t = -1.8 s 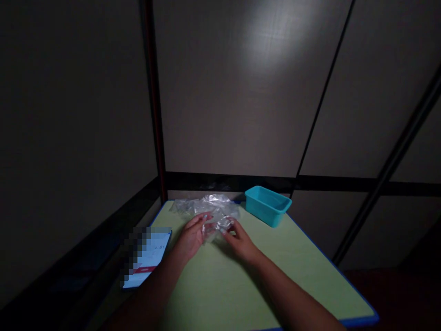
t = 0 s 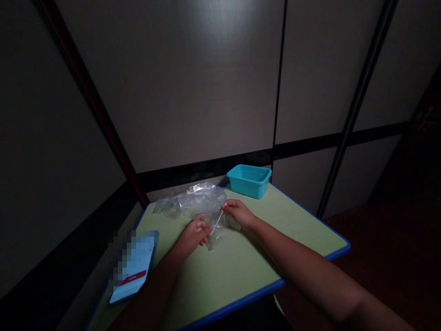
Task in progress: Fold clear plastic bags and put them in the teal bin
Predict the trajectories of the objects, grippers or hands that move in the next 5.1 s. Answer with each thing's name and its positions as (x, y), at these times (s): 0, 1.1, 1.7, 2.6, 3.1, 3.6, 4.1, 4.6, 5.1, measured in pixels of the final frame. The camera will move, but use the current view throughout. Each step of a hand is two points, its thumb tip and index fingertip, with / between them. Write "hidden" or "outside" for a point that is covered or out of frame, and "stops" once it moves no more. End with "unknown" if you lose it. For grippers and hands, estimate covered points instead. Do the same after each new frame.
clear plastic bag: (215, 226) (213, 228) (213, 224) (210, 223) (211, 222) (214, 226) (222, 232) (209, 222) (213, 242)
left hand: (214, 227)/(212, 218) (195, 212)/(196, 216) (196, 215)/(194, 217) (200, 218)/(201, 213) (193, 215)/(193, 215) (195, 211)/(202, 218) (207, 235)/(201, 240) (186, 212)/(182, 221) (194, 217)/(198, 216)
right hand: (220, 207)/(223, 213) (221, 207)/(226, 210) (236, 190)/(226, 198) (217, 218)/(215, 210) (224, 211)/(221, 206) (223, 214)/(221, 208) (229, 215)/(233, 218) (230, 208)/(233, 213) (227, 214)/(232, 218)

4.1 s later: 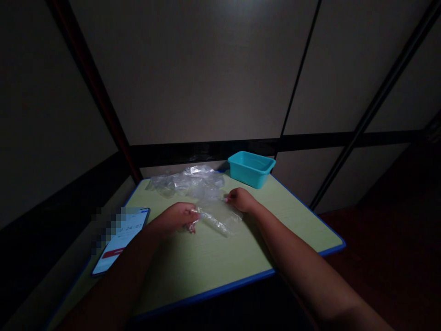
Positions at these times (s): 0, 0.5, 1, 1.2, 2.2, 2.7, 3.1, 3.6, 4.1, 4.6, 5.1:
clear plastic bag: (216, 217) (204, 205) (205, 225) (206, 229) (204, 231) (203, 221) (206, 221) (207, 222) (205, 216) (203, 220) (207, 231)
left hand: (201, 218)/(193, 222) (180, 192)/(175, 201) (188, 198)/(193, 198) (209, 229)/(212, 209) (207, 218)/(203, 216) (195, 199)/(189, 204) (193, 195)/(190, 198) (206, 216)/(205, 203) (192, 197)/(194, 201) (181, 189)/(184, 186) (184, 200)/(182, 195)
right hand: (225, 201)/(228, 204) (227, 194)/(229, 199) (223, 200)/(228, 204) (225, 203)/(229, 205) (213, 215)/(209, 217) (221, 195)/(225, 197) (227, 191)/(231, 195) (223, 190)/(228, 194) (220, 193)/(217, 195) (220, 196)/(223, 199) (232, 200)/(232, 203)

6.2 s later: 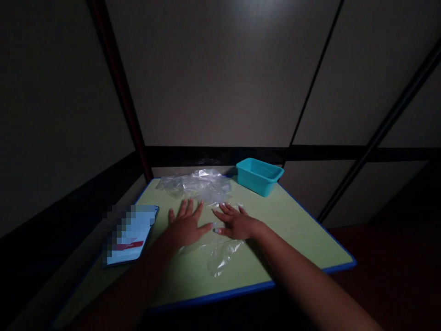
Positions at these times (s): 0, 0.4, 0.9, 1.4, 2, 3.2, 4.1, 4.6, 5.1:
clear plastic bag: (212, 237) (213, 246) (212, 247) (212, 244) (215, 245) (214, 240) (215, 242) stops
left hand: (213, 225)/(203, 202) (218, 228)/(215, 202) (223, 229)/(222, 201) (207, 220)/(200, 204) (220, 227)/(222, 207) (212, 226)/(211, 210) (215, 234)/(209, 203) (214, 217)/(208, 195) (221, 233)/(217, 205)
right hand: (215, 233)/(214, 211) (215, 238)/(212, 208) (216, 223)/(218, 200) (221, 221)/(223, 203) (220, 221)/(222, 202) (221, 229)/(226, 199) (225, 233)/(227, 198) (222, 218)/(228, 191) (212, 227)/(211, 203)

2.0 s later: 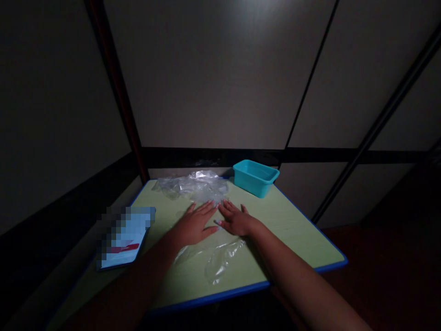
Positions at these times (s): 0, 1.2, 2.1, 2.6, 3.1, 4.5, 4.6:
left hand: (217, 228)/(219, 208) (209, 227)/(208, 211) (213, 235)/(206, 204) (211, 218)/(205, 195) (218, 233)/(214, 205) (223, 258)/(217, 215) (222, 260)/(216, 215)
right hand: (217, 222)/(219, 203) (218, 230)/(223, 200) (222, 234)/(224, 199) (220, 219)/(225, 192) (209, 227)/(208, 204) (223, 221)/(226, 199) (223, 221)/(226, 199)

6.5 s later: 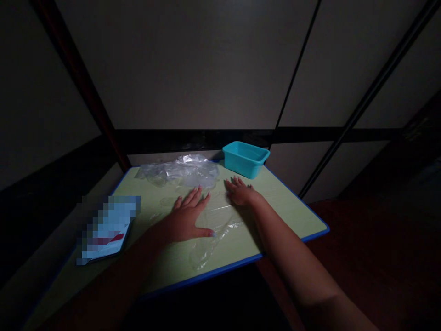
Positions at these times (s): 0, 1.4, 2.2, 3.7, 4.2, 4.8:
left hand: (213, 235)/(209, 195) (209, 258)/(217, 211) (214, 240)/(211, 231) (204, 218)/(203, 219) (205, 217)/(205, 217) (211, 209)/(210, 210)

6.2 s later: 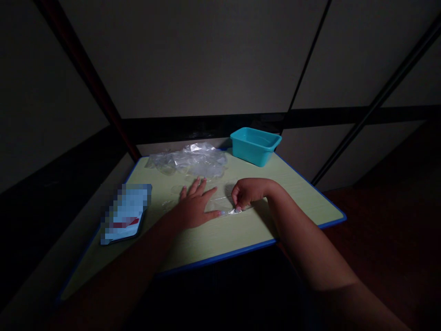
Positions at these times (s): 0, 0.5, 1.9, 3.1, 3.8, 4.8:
right hand: (239, 214)/(239, 209) (239, 215)/(241, 208) (240, 217)/(240, 202) (233, 215)/(224, 180) (230, 210)/(225, 180) (233, 175)/(239, 169)

